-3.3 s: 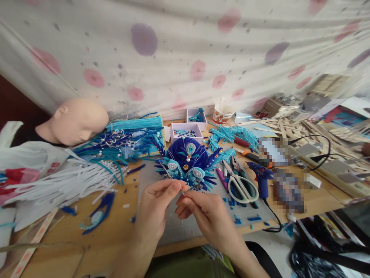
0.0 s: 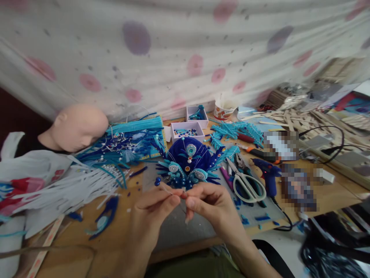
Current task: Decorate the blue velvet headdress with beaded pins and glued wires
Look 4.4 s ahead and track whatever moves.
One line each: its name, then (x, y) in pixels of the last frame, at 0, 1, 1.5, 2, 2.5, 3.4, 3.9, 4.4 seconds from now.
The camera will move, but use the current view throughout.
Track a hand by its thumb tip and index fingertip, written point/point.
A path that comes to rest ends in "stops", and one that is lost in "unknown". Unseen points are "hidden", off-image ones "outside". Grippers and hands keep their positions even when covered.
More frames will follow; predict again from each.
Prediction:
wire pin with dark blue bead: (171, 189) (173, 190) (174, 192) (181, 193) (172, 191) (171, 181) (160, 148) (171, 153)
left hand: (179, 194)/(179, 193) (181, 194)/(178, 199) (184, 195)/(180, 199) (181, 184)/(178, 191) (186, 188)/(181, 193) (177, 180)/(164, 164) (168, 153)/(160, 150) (175, 150)/(169, 148)
right hand: (184, 199)/(183, 201) (184, 202)/(171, 217) (195, 215)/(183, 238) (185, 204)/(177, 230) (184, 214)/(175, 234) (181, 198)/(175, 211) (188, 213)/(174, 228) (178, 237)/(173, 242)

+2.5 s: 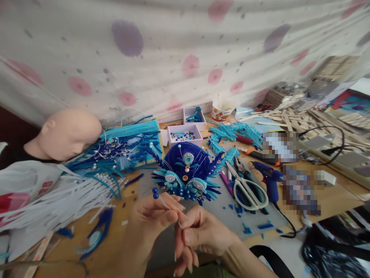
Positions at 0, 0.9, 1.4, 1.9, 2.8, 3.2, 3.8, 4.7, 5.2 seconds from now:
wire pin with dark blue bead: (168, 208) (167, 194) (154, 157) (167, 161) (167, 164) (170, 168) (166, 162) (170, 166) (169, 165)
left hand: (182, 210)/(177, 211) (174, 193)/(160, 173) (164, 162)/(155, 159) (171, 158)/(165, 155) (175, 163)/(173, 163) (178, 166)/(177, 168) (171, 160)/(170, 161) (176, 166)/(172, 168) (177, 164)/(175, 164)
right hand: (181, 236)/(172, 257) (179, 215)/(171, 229) (186, 235)/(171, 249) (175, 264)/(170, 266) (171, 273)/(173, 270) outside outside (181, 268)/outside outside

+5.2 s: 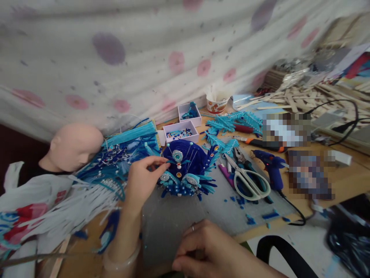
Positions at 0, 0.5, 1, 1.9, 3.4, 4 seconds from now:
wire pin with dark blue bead: (162, 164) (162, 163) (160, 166) (161, 164) (153, 195) (168, 195)
left hand: (169, 163)/(168, 163) (169, 163)/(167, 157) (167, 165)/(165, 161) (165, 162)/(169, 163) (149, 189)/(152, 189) (167, 192)/(171, 194)
right hand: (172, 273)/outside outside outside outside (157, 211)/(158, 223) (166, 211)/(175, 231)

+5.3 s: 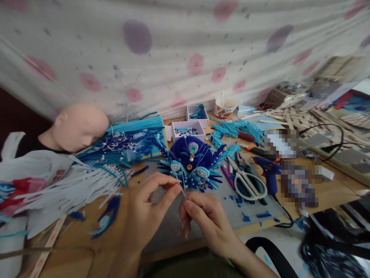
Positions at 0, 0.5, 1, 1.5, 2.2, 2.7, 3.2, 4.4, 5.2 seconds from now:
wire pin with dark blue bead: (183, 186) (193, 181) (199, 184) (195, 188) (196, 189) (201, 201) (196, 200) (183, 174) (176, 150)
left hand: (175, 184)/(179, 186) (180, 192)/(189, 192) (186, 200)/(198, 196) (189, 194)/(193, 197) (192, 194)/(191, 205) (197, 207)/(201, 213) (191, 203)/(199, 212) (185, 174)/(188, 174) (175, 144)/(177, 146)
right hand: (184, 200)/(185, 229) (192, 192)/(190, 220) (193, 193)/(194, 218) (190, 199)/(199, 220) (196, 196)/(195, 194) (202, 201)/(202, 208) (198, 199)/(202, 210) (185, 188)/(190, 195) (202, 183)/(200, 193)

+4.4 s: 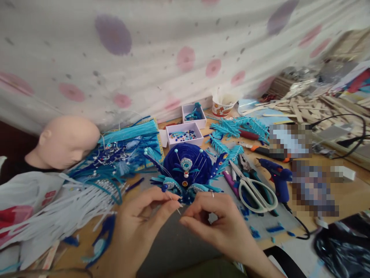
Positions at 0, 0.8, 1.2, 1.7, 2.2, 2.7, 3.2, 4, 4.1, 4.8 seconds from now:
wire pin with dark blue bead: (173, 201) (167, 166) (172, 169) (166, 164) (165, 164) (171, 163) (167, 169) (168, 167) (168, 167) (167, 169)
left hand: (176, 200)/(179, 201) (165, 159)/(168, 160) (174, 169)/(176, 170) (167, 163)/(170, 164) (166, 164)/(169, 165) (174, 164)/(176, 165) (171, 168)/(173, 167) (172, 166)/(171, 165) (171, 165)/(171, 164) (168, 167)/(167, 169)
right hand: (177, 217)/(184, 226) (196, 213)/(193, 227) (195, 227)/(194, 242) (196, 259)/outside outside outside (192, 264)/outside (197, 235)/(198, 253) (196, 229)/(197, 247) (186, 221)/(188, 235)

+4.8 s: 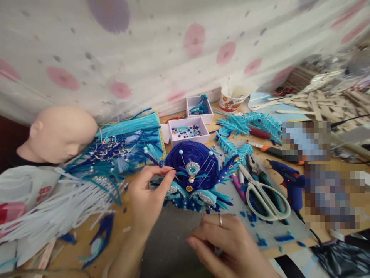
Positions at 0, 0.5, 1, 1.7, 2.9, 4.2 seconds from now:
wire pin with dark blue bead: (170, 172) (167, 173) (169, 173) (163, 160) (167, 172) (169, 172)
left hand: (171, 170)/(170, 172) (169, 172)/(166, 173) (171, 173)/(171, 173) (170, 161)/(167, 151) (172, 175)/(172, 172) (172, 175)/(174, 170)
right hand: (191, 236)/(192, 251) (192, 246)/(194, 254) (216, 194)/(221, 197) (236, 246)/(231, 241) (225, 233)/(220, 239) (233, 253)/(229, 272)

